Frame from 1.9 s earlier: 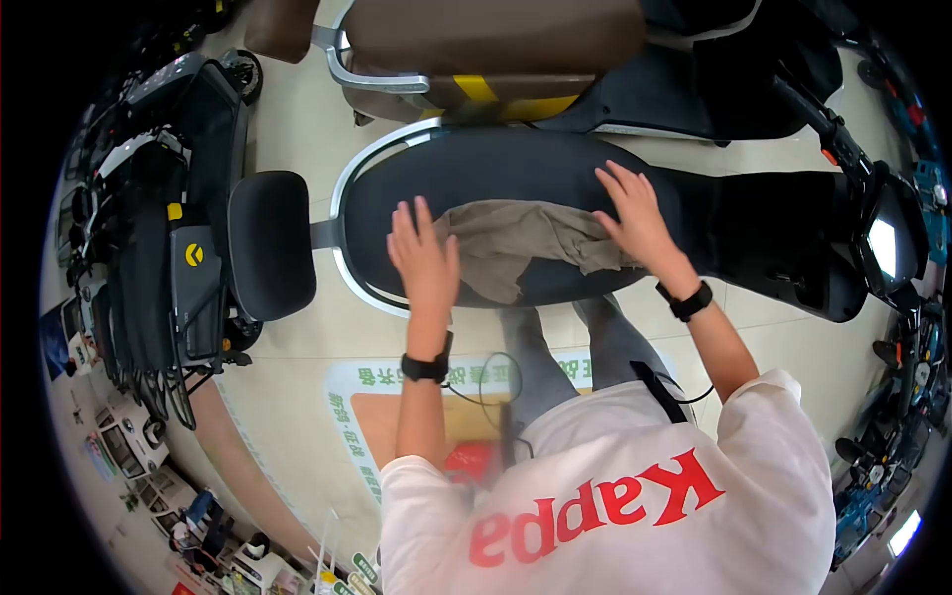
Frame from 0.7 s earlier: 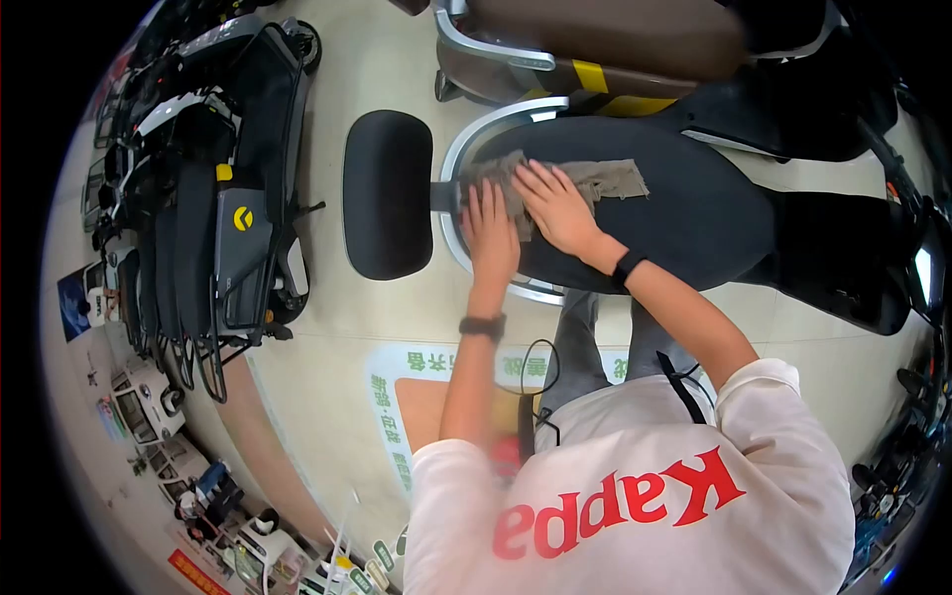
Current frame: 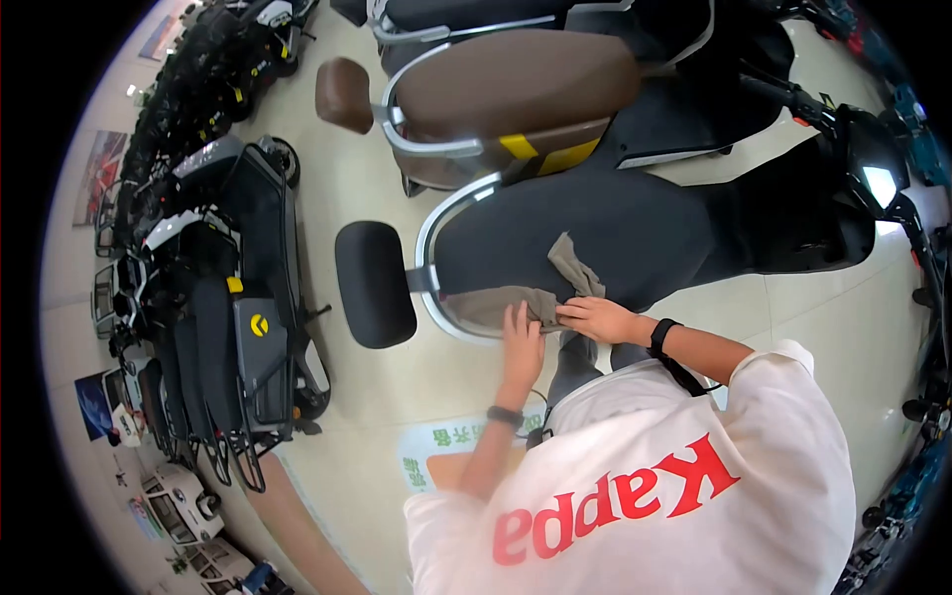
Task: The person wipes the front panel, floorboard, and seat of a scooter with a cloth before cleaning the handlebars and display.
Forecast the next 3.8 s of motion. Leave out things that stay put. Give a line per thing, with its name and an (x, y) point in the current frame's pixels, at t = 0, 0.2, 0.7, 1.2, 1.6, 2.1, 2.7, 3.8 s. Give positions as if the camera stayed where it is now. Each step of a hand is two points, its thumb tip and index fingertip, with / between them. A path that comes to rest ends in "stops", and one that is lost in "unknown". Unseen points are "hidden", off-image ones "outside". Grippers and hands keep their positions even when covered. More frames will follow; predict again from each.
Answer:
gray-brown cleaning cloth: (533, 302) (553, 291) (644, 259) (602, 281) (361, 311) (378, 321) (365, 286) (345, 232)
left hand: (541, 335)/(538, 320) (569, 331)/(570, 313) (651, 285)/(648, 278) (583, 266)/(577, 263) (323, 296)/(324, 292) (347, 328)/(359, 326) (335, 274)/(346, 279) (352, 245)/(345, 239)
right hand: (577, 324)/(561, 314) (609, 310)/(593, 303) (679, 278)/(673, 266) (611, 256)/(603, 254) (366, 271)/(360, 266) (383, 307)/(389, 308) (353, 313)/(387, 290) (347, 222)/(350, 223)

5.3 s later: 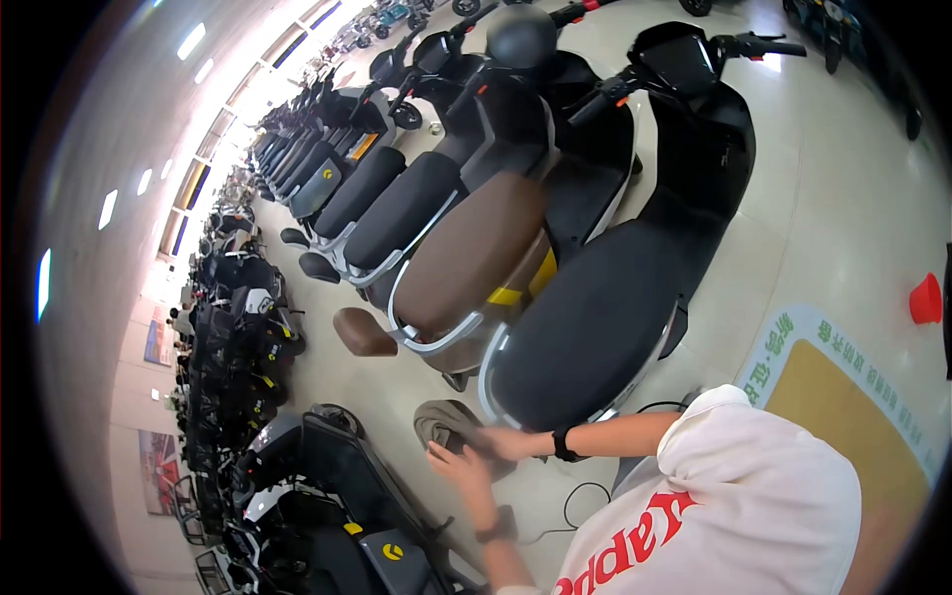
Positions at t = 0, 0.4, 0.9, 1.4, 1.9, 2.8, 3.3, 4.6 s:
gray-brown cleaning cloth: (443, 422) (494, 463) (696, 253) (801, 83) (781, 53) (772, 46) (779, 50) (787, 59)
left hand: (465, 444)/(428, 439) (493, 461)/(474, 457) (674, 274)/(665, 251) (779, 85)/(770, 66) (773, 36)/(767, 32) (771, 38)/(764, 37) (769, 36)/(762, 38) (781, 44)/(773, 43)
right hand: (488, 441)/(474, 428) (547, 480)/(540, 479) (735, 250)/(728, 243) (822, 87)/(821, 80) (781, 44)/(776, 53) (757, 40)/(751, 35) (767, 41)/(761, 41) (760, 43)/(765, 54)

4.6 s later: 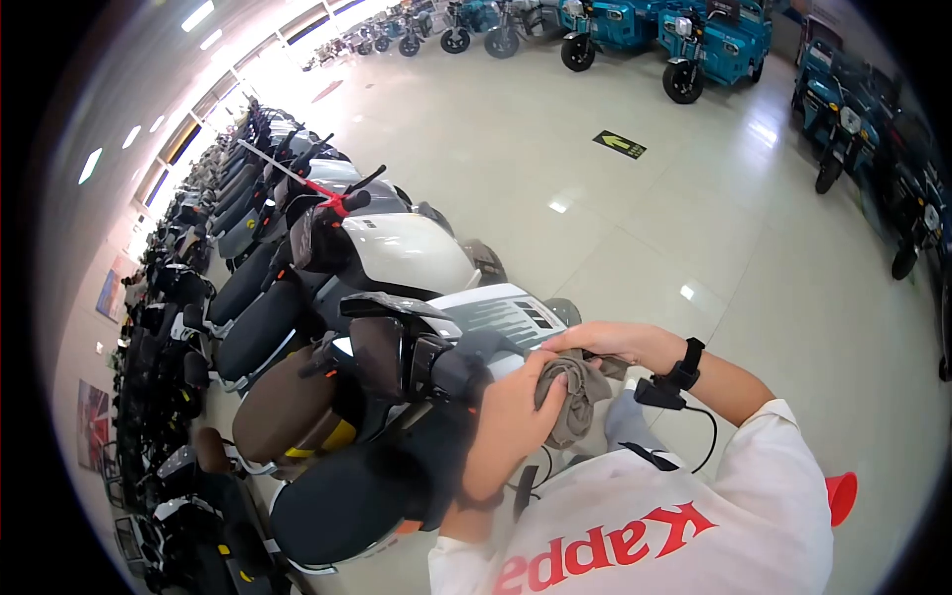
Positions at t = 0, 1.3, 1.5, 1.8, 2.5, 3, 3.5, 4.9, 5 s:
gray-brown cleaning cloth: (574, 393) (578, 351) (567, 334) (558, 392) (570, 386) (569, 379) (569, 410) (573, 389) (574, 393)
left hand: (561, 377)/(557, 357) (558, 432)/(547, 430) (567, 413)/(552, 393) (526, 371)/(519, 356) (573, 376)/(564, 363) (546, 400)/(552, 381) (564, 390)/(559, 388) (538, 411)/(542, 400) (536, 400)/(541, 392)
right hand: (545, 338)/(545, 359) (583, 253)/(581, 245) (556, 240)/(555, 224) (523, 340)/(524, 324) (520, 342)/(540, 330) (526, 346)/(526, 351) (531, 360)/(540, 344) (541, 355)/(529, 344) (541, 362)/(524, 335)

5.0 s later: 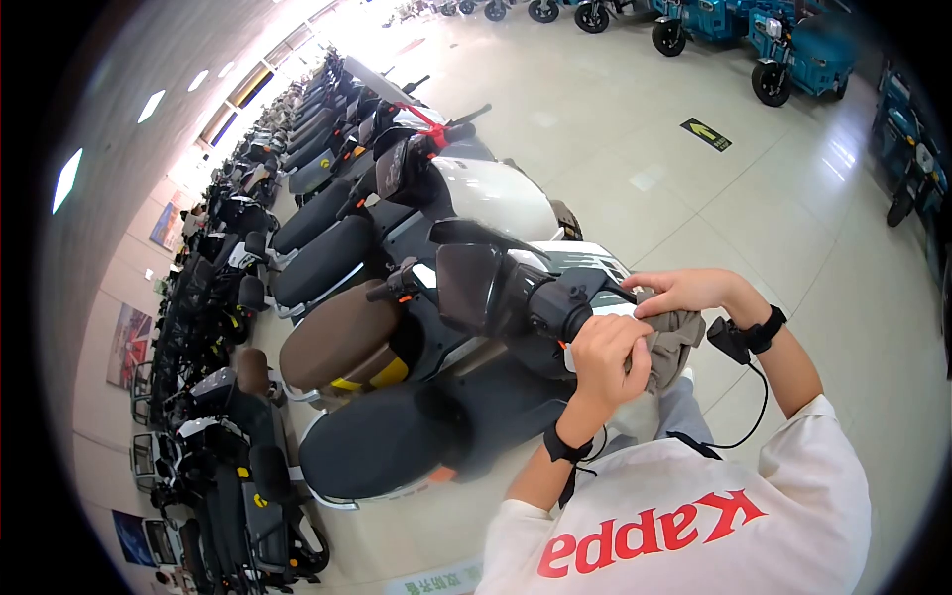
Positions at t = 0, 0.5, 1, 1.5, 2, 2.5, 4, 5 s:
left hand: (639, 337)/(644, 331) (657, 322)/(653, 323) (630, 342)/(634, 336) (647, 327)/(644, 331) (626, 347)/(632, 337) (651, 331)/(647, 333) (623, 344)/(629, 335) (644, 316)/(636, 327)
right hand: (639, 308)/(622, 282) (637, 308)/(626, 272) (641, 310)/(623, 276) (647, 315)/(614, 272) (638, 310)/(625, 298) (644, 321)/(622, 278) (640, 305)/(625, 283) (647, 312)/(654, 300)

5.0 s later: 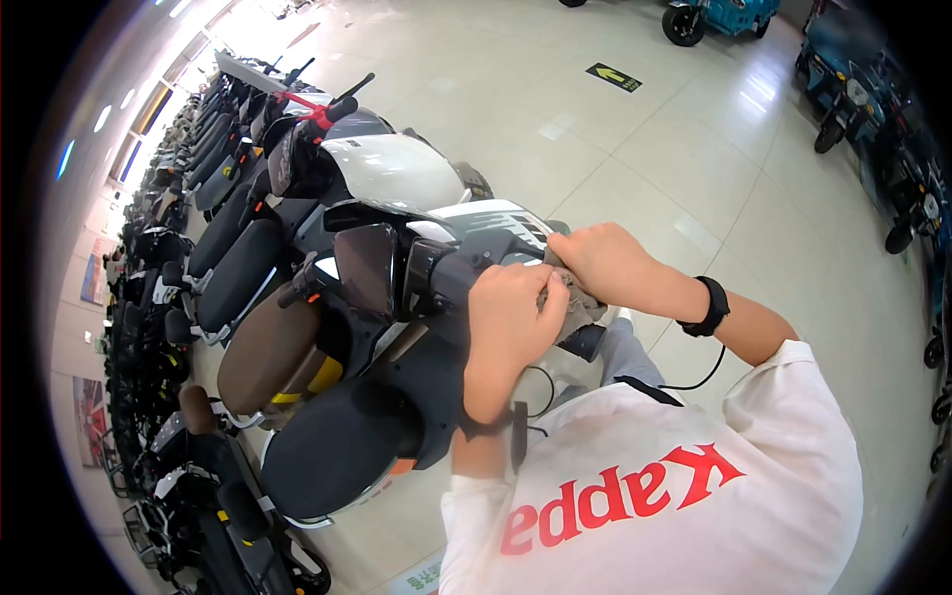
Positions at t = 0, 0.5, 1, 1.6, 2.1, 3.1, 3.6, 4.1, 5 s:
gray-brown cleaning cloth: (577, 305) (585, 298) (577, 300) (566, 302) (560, 305) (562, 270) (547, 193) (546, 258) (576, 275)
left hand: (559, 272)/(553, 285) (566, 294)/(548, 286) (549, 328)/(540, 299) (541, 334)/(517, 314) (519, 355)/(523, 346) (511, 285)/(518, 281) (543, 262)/(552, 244) (572, 280)/(557, 267) (560, 272)/(553, 284)
right hand: (564, 265)/(570, 251) (547, 271)/(567, 274) (545, 256)/(552, 278) (546, 255)/(553, 275) (545, 258)/(551, 272) (537, 234)/(544, 246) (534, 96)/(542, 101) (536, 199)/(536, 189) (526, 252)/(534, 254)

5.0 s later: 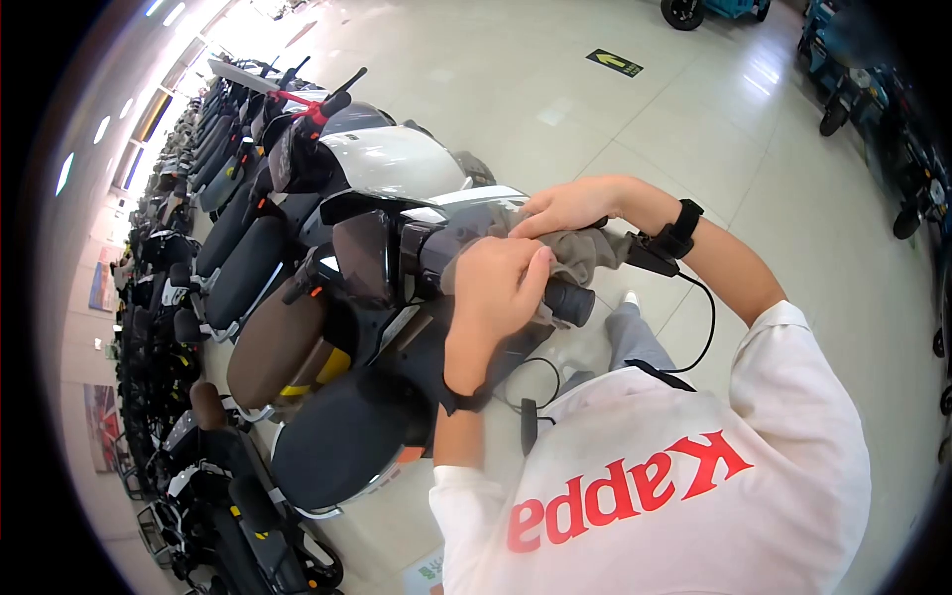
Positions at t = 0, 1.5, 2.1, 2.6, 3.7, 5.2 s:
gray-brown cleaning cloth: (565, 253) (535, 243) (563, 255) (547, 270) (537, 267) (563, 247)
left hand: (546, 249)/(541, 262) (567, 266)/(544, 279) (529, 259)/(534, 249) (553, 260)/(537, 261) (532, 259)/(532, 257) (624, 261)/(604, 286)
right hand: (514, 232)/(525, 235) (512, 182)/(525, 214) (510, 220)/(507, 238) (523, 241)/(543, 223) (533, 241)/(543, 223) (581, 192)/(562, 207)

